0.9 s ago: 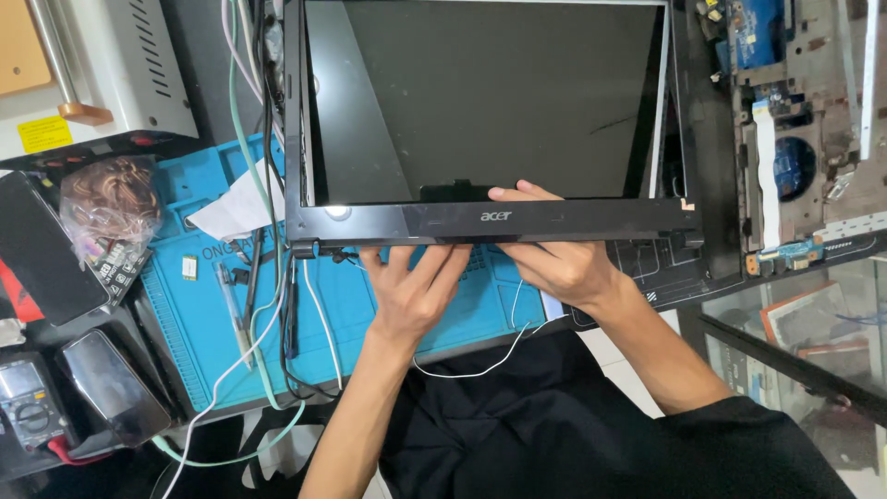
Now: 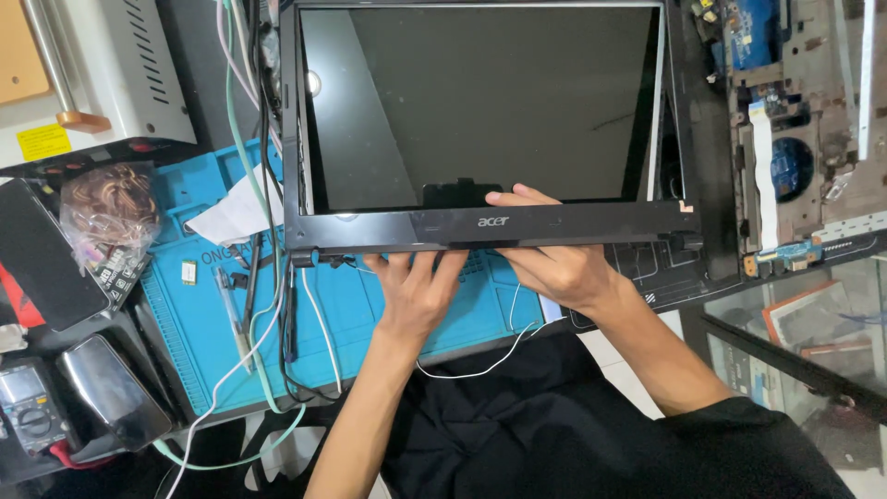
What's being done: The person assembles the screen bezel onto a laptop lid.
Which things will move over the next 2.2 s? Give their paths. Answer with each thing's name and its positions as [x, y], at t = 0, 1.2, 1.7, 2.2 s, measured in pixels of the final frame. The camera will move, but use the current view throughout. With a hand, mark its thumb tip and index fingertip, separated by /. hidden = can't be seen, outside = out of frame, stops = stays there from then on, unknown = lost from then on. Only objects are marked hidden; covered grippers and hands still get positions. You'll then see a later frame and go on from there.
left hand: [453, 253]/[465, 242] [449, 251]/[460, 244] [446, 247]/[456, 235] [427, 257]/[436, 244]

